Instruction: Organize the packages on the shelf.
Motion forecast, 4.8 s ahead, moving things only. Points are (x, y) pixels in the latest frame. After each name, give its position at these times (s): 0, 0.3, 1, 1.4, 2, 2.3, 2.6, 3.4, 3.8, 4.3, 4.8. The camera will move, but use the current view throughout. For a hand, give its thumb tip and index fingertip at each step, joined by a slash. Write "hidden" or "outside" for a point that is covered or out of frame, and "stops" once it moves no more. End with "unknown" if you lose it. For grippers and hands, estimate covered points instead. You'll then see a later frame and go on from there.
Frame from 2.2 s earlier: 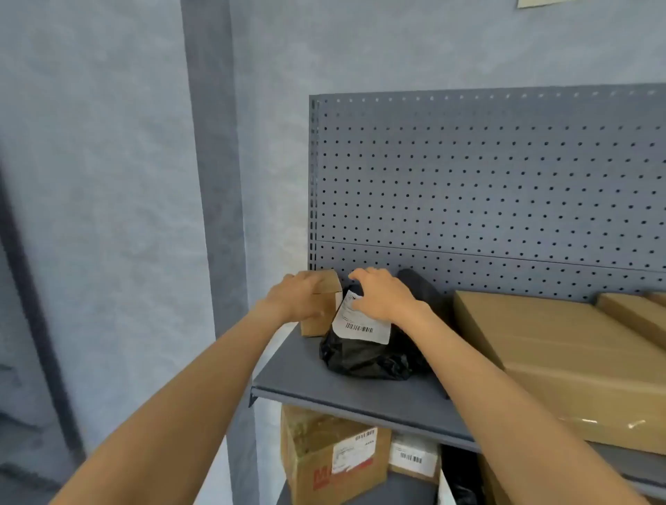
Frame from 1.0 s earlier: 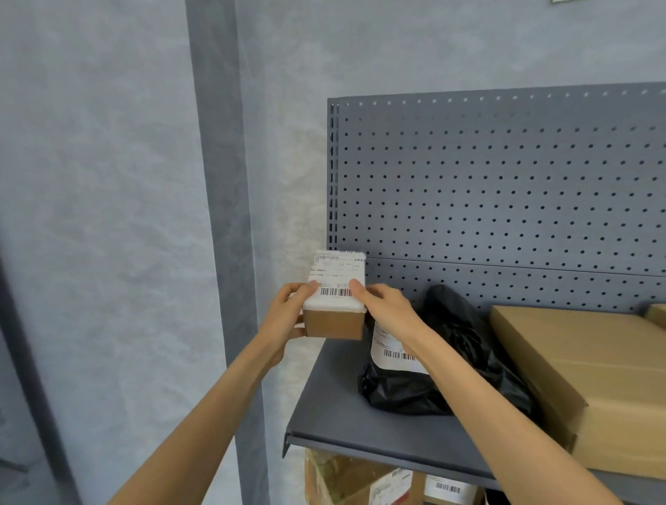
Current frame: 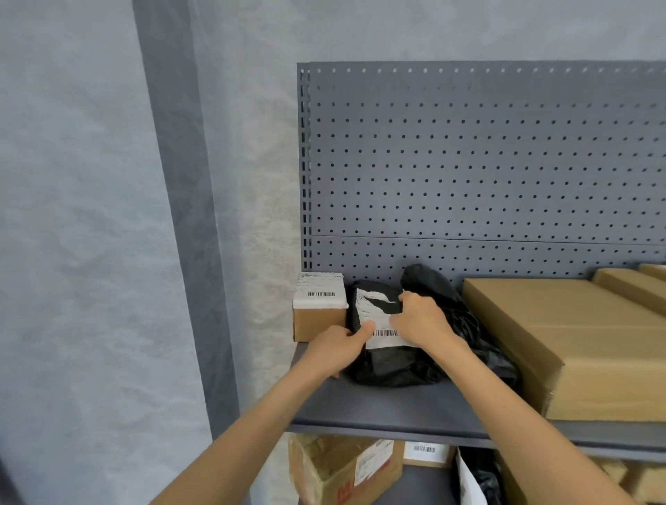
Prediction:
black mailer bag with torn label: (387, 335) (387, 332) (383, 298) (382, 315) (380, 324) (392, 327) (383, 330) stops
black mailer bag with large label: (458, 318) (458, 318) (458, 318) (458, 318) (458, 318) (458, 318) (472, 348) (464, 277) (480, 237) (476, 226) (438, 220)
left hand: (372, 318)/(359, 351) (389, 335)/(376, 318) (384, 328)/(362, 296) (377, 338)/(365, 311) (371, 333)/(368, 321) (396, 315)/(379, 282) (460, 377)/(465, 329) (432, 259)/(432, 258) (446, 286)/(418, 239) (413, 227)/(377, 213) (414, 227)/(396, 210)
right hand: (399, 314)/(402, 302) (394, 323)/(390, 305) (413, 303)/(420, 278) (406, 310)/(415, 287) (401, 324)/(403, 325) (425, 306)/(421, 287) (484, 333)/(465, 313) (470, 294)/(491, 242) (503, 223)/(520, 201) (509, 240)/(518, 219) (481, 251)/(490, 246)

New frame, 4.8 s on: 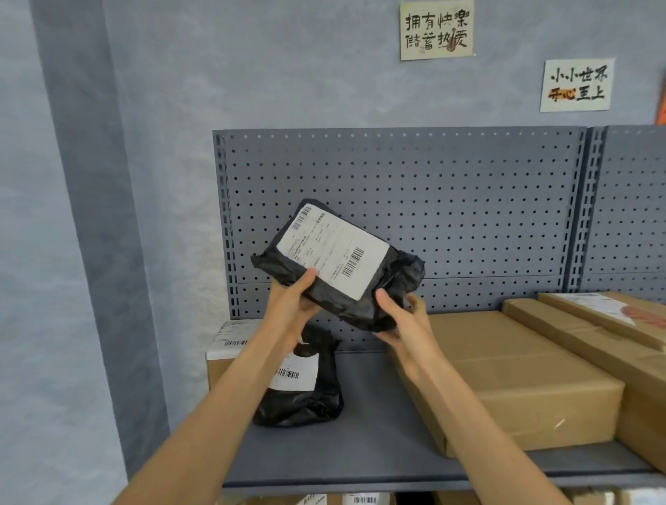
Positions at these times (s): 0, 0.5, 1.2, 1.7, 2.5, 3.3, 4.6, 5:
black mailer bag with large label: (338, 266) (340, 304) (356, 360) (360, 368) (376, 379) stops
flat square cardboard box with handwritten note: (510, 377) (510, 377) (510, 377) (510, 377) (486, 376) (483, 347) (481, 279) (485, 270)
left hand: (315, 274)/(304, 257) (321, 290)/(318, 274) (347, 342)/(339, 346) (349, 363)/(337, 349) (484, 428)/(447, 356) (464, 338)/(433, 297) (486, 252)/(467, 135) (465, 258)/(433, 168)
right hand: (375, 293)/(392, 286) (363, 322)/(371, 297) (385, 367)/(382, 359) (385, 371)/(378, 364) (531, 360)/(545, 368) (548, 416)/(550, 314) (575, 337)/(558, 237) (585, 288)/(622, 200)

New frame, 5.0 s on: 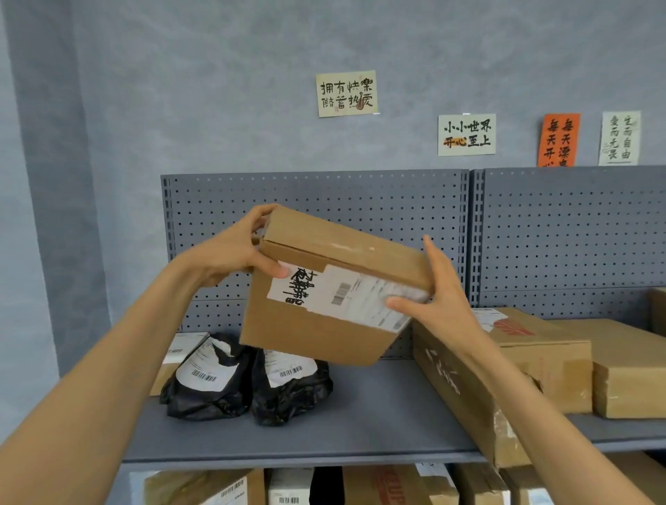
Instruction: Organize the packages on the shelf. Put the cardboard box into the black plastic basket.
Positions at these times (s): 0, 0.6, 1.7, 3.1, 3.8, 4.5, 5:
flat square cardboard box with handwritten note: (335, 286) (343, 264) (398, 289) hidden hidden hidden hidden
left hand: (290, 276)/(289, 211) (284, 281)/(272, 272) (316, 277)/(316, 259) unknown
right hand: (383, 298)/(422, 233) (369, 320)/(407, 303) (475, 304)/(487, 261) unknown

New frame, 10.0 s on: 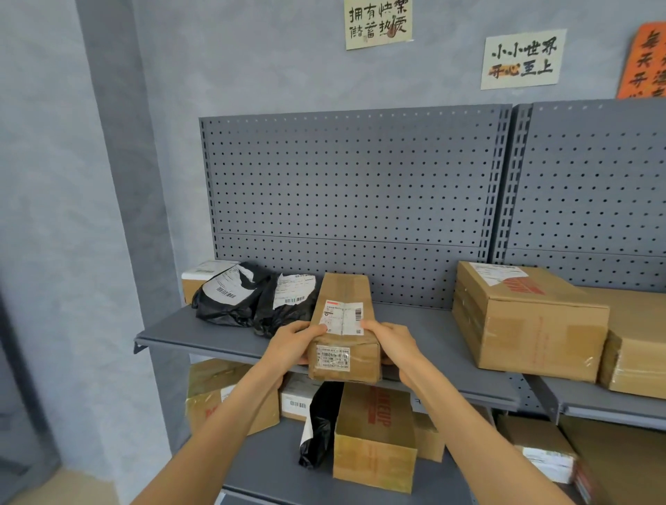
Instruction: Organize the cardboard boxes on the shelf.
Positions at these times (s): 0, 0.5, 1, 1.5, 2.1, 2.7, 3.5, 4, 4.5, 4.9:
cardboard box with red print: (529, 318) (529, 318) (528, 319) (510, 290) (446, 247) (437, 271) (406, 298) (415, 308) stops
flat square cardboard box with handwritten note: (633, 338) (633, 338) (633, 338) (633, 338) (633, 338) (633, 338) (633, 338) (633, 338) (655, 347) (640, 338)
left hand: (325, 326)/(324, 327) (321, 297)/(308, 288) (515, 314)/(489, 267) (482, 305)/(474, 266) (404, 266)/(382, 232) (399, 254)/(387, 244) (377, 270)/(375, 278) (449, 254)/(432, 240) outside/(616, 311) (656, 347)/(615, 312)
right hand: (362, 319)/(360, 330) (375, 295)/(391, 294) (581, 319)/(615, 295) (579, 277)/(574, 285) (517, 281)/(488, 271) (499, 266)/(478, 275) (448, 279)/(446, 298) (544, 281)/(560, 281) outside outside

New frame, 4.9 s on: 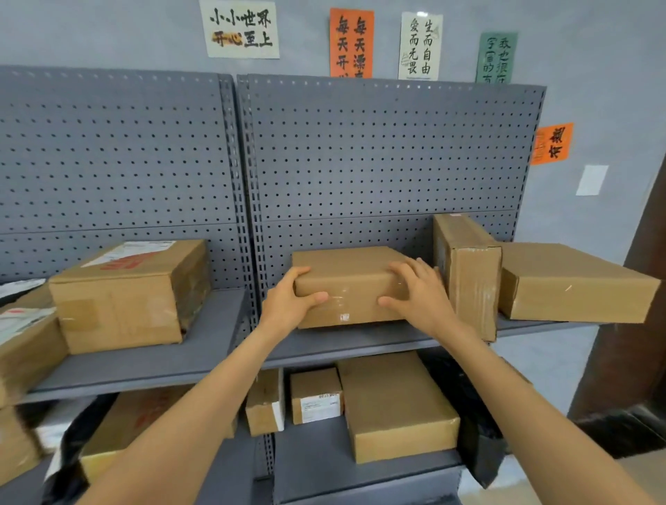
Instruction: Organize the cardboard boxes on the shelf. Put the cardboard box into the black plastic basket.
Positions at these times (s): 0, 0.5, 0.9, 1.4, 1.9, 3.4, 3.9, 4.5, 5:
flat square cardboard box with handwritten note: (350, 285) (286, 216) (258, 209) (257, 205) (250, 221) (271, 194) (330, 209) outside hidden
left hand: (328, 292)/(312, 268) (267, 210)/(237, 134) (215, 206)/(213, 129) (172, 201)/(167, 176) (160, 160)/(137, 107) (173, 179)/(165, 153) (249, 193)/(243, 170) outside unknown
right hand: (380, 298)/(388, 264) (339, 257)/(342, 185) (312, 206)/(332, 111) (291, 259)/(303, 251) (310, 239)/(320, 200) (339, 209)/(339, 195) (408, 214)/(415, 180) unknown

